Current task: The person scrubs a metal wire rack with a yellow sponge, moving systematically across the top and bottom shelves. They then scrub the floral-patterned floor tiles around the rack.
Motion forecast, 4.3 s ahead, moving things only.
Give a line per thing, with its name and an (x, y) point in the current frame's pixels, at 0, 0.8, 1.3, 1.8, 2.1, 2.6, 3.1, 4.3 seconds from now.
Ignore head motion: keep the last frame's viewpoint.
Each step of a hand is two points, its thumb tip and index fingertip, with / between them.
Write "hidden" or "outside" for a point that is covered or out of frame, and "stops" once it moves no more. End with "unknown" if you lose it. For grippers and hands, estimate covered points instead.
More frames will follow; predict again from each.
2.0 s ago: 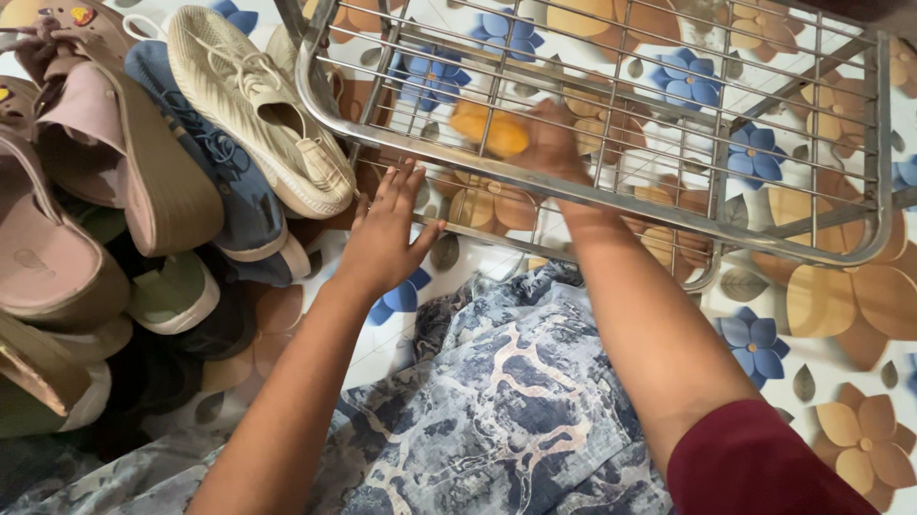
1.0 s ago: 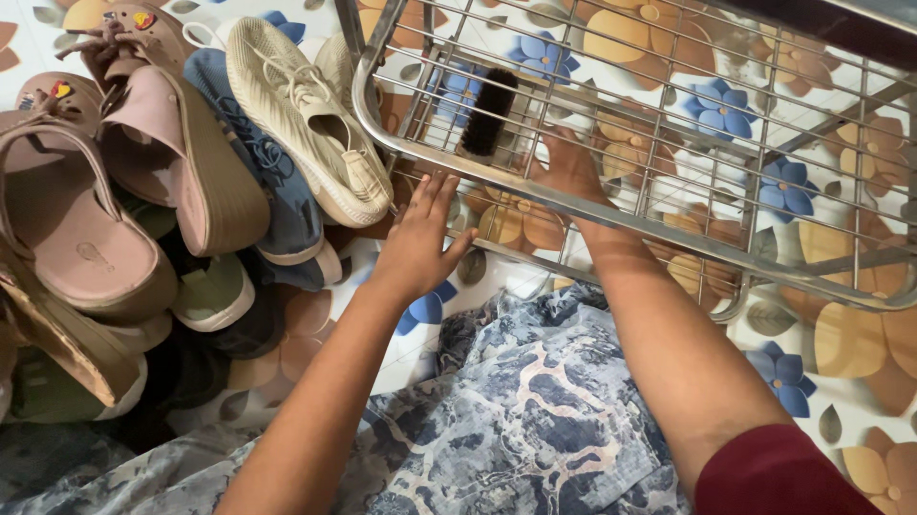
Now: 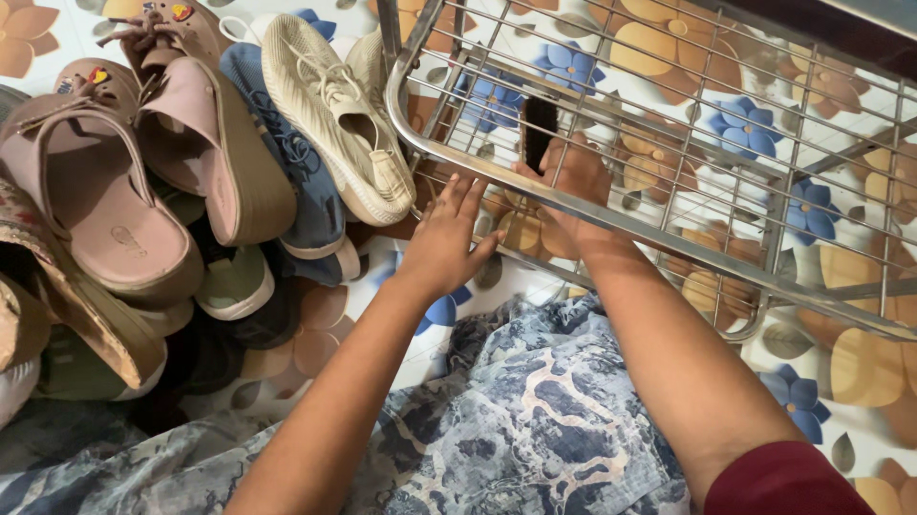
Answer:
yellow scrub brush with black bristles: (539, 136) (511, 153) (493, 178) (488, 173) (495, 157) (503, 167) (607, 147) (539, 164)
left hand: (500, 235)/(479, 177) (490, 235)/(460, 168) (488, 227)/(456, 173) (489, 243)/(478, 190) (493, 250)/(491, 185) (493, 280)/(478, 219) (488, 282)/(480, 223) (485, 301)/(482, 223)
right hand: (517, 174)/(549, 168) (555, 132)/(538, 142) (533, 137)/(518, 154) (478, 196)/(485, 185) (526, 172)/(517, 162) (524, 209)/(539, 164) (606, 177)/(642, 143) (557, 202)/(568, 181)

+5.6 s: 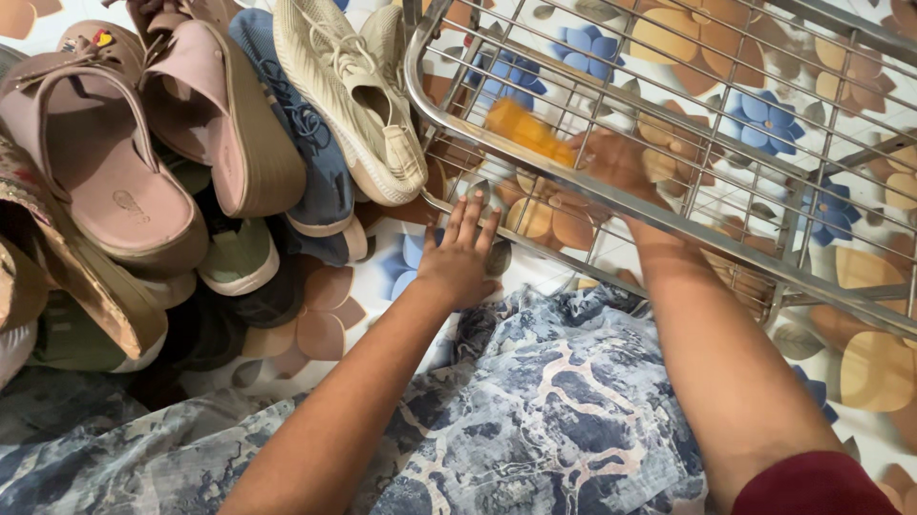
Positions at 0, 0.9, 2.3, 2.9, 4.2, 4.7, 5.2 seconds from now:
yellow scrub brush with black bristles: (530, 136) (604, 128) (674, 163) (522, 186) (508, 192) (625, 235) (554, 210)
right hand: (551, 191)/(563, 158) (607, 165)/(632, 152) (652, 198)/(674, 183) (525, 237)/(555, 187) (525, 232)/(537, 178) (644, 264)/(652, 226) (574, 247)/(572, 194)

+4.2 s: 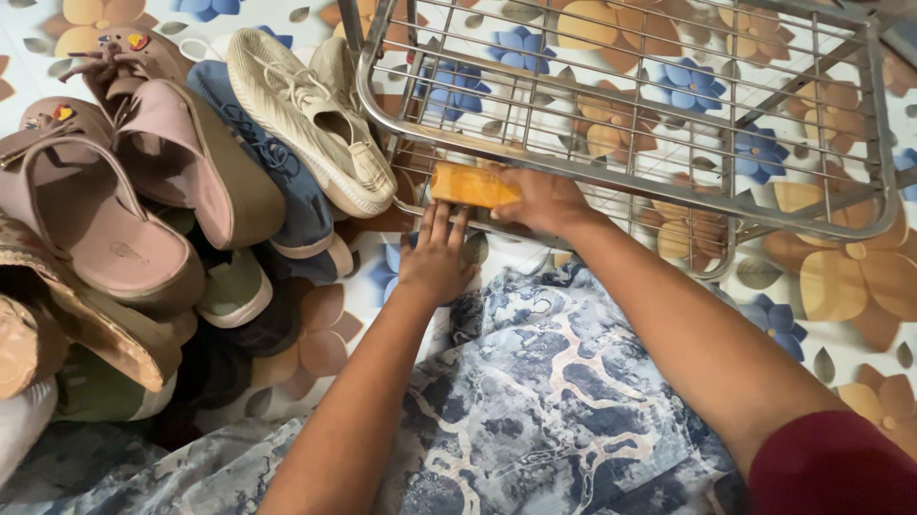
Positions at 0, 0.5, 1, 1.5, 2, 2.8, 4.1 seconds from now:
yellow scrub brush with black bristles: (474, 186) (589, 205) (520, 195) (432, 175) (548, 198) (504, 227) (504, 244)
left hand: (477, 269)/(462, 206) (477, 269)/(465, 205) (491, 268)/(464, 203) (488, 274)/(461, 210) (478, 268)/(463, 205) (446, 216)/(424, 178) (467, 220)/(448, 206)
right hand: (497, 219)/(499, 168) (611, 229)/(612, 193) (545, 225)/(533, 178) (458, 204)/(429, 173) (569, 220)/(537, 179) (544, 238)/(496, 207) (540, 248)/(494, 225)

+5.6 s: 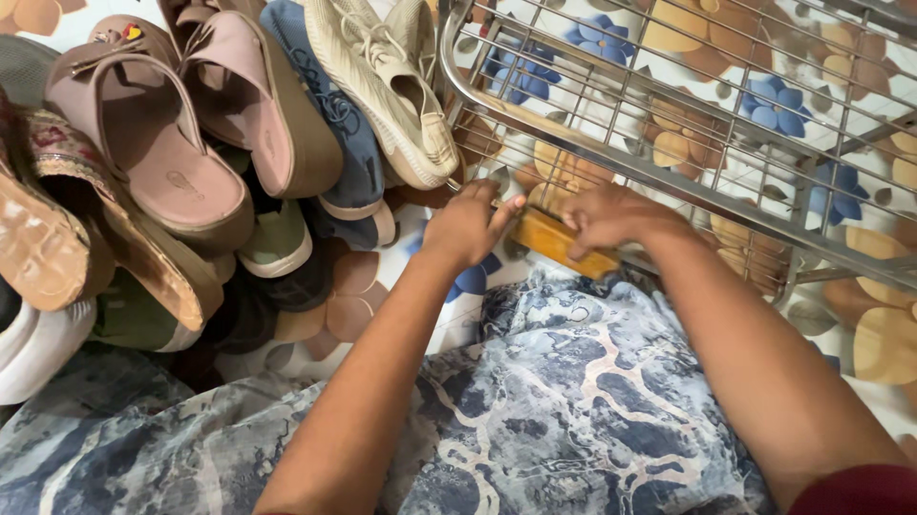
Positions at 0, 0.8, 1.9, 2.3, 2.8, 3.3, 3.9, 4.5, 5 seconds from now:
yellow scrub brush with black bristles: (562, 242) (599, 256) (619, 254) (624, 250) (749, 277) (659, 237) (741, 208) (756, 140) (703, 126)
left hand: (519, 200)/(496, 184) (524, 224)/(497, 177) (529, 239)/(491, 181) (529, 240)/(492, 180) (574, 255)/(548, 197) (619, 240)/(592, 192) stops
right hand: (571, 260)/(579, 237) (612, 268)/(613, 243) (623, 255)/(602, 187) (623, 297)/(584, 245) (729, 315)/(729, 269) (652, 268)/(636, 239) (709, 227)/(718, 209) (733, 165)/(741, 144) (692, 146)/(715, 114)

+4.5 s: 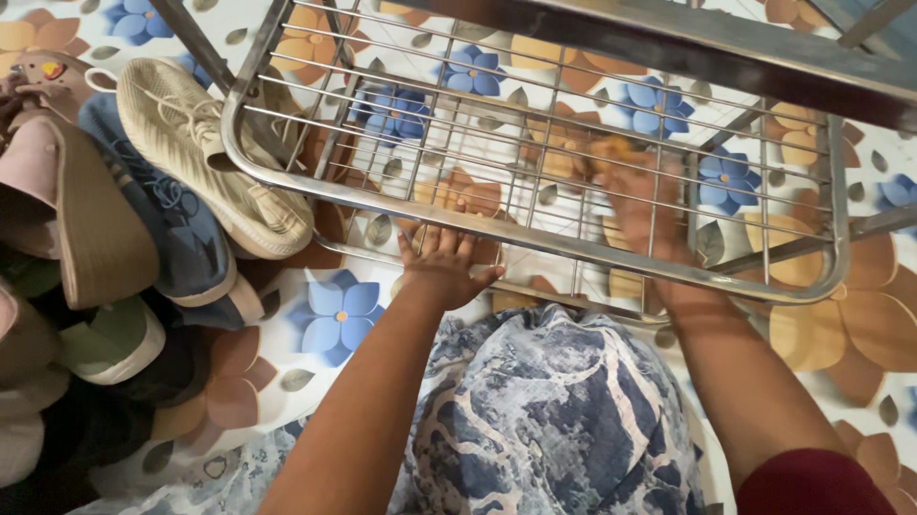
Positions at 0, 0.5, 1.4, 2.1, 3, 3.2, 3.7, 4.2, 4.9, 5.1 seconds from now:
yellow scrub brush with black bristles: (616, 152) (569, 144) (655, 225) (460, 175) (570, 221) (580, 237) (381, 204) (344, 139) (573, 125) (640, 157)
left hand: (501, 268)/(473, 225) (501, 269)/(469, 227) (507, 278)/(474, 227) (508, 282)/(476, 228) (506, 281)/(477, 226) (504, 282)/(474, 223) (414, 286)/(385, 222) (416, 305)/(379, 226) (418, 314)/(380, 225) (419, 314)/(383, 225)
right hand: (601, 179)/(605, 157) (564, 163)/(577, 131) (632, 244)/(654, 228) (477, 200)/(452, 174) (581, 255)/(595, 228) (578, 276)/(596, 225) (398, 241)/(379, 200) (356, 164)/(338, 130) (534, 128)/(548, 113) (581, 139)/(600, 128)

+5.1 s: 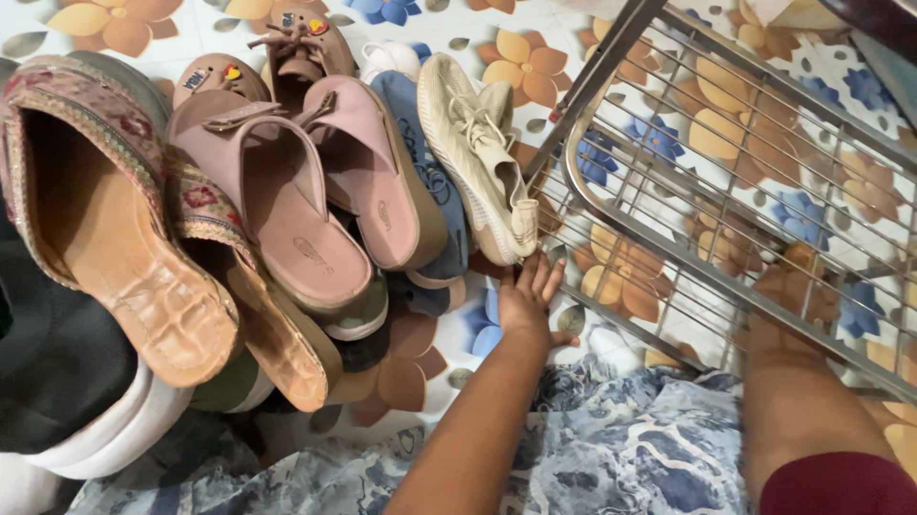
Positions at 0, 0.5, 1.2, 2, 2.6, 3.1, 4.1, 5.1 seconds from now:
yellow scrub brush with black bristles: (800, 262) (681, 209) (637, 234) (799, 334) (771, 383) outside outside hidden
left hand: (575, 348)/(560, 258) (577, 349)/(561, 259) (579, 348)/(558, 262) (582, 351)/(557, 267) (589, 344)/(572, 271) (766, 386)/(743, 369) outside outside
right hand: (743, 229)/(761, 224) (663, 220)/(683, 214) (617, 267)/(634, 264) (775, 357)/(800, 327) (788, 430)/(808, 402) outside outside outside

